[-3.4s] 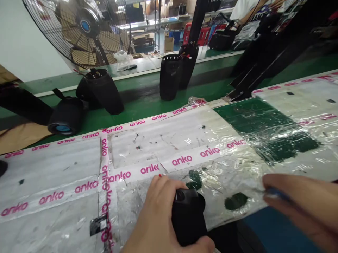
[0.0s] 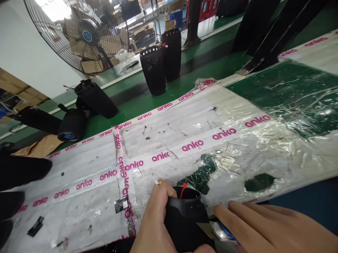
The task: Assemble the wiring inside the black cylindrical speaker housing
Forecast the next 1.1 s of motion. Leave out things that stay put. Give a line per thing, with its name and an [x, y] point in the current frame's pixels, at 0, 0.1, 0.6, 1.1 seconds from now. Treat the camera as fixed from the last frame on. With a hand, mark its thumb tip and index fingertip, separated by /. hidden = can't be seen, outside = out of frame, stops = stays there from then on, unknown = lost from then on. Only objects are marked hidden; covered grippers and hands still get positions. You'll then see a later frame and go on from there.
blue and silver utility knife: hidden hidden [213, 222] [209, 208]
left hand: [181, 189]/[179, 194] [181, 191]/[179, 196] [181, 188]/[178, 185] [186, 204]/[179, 196]

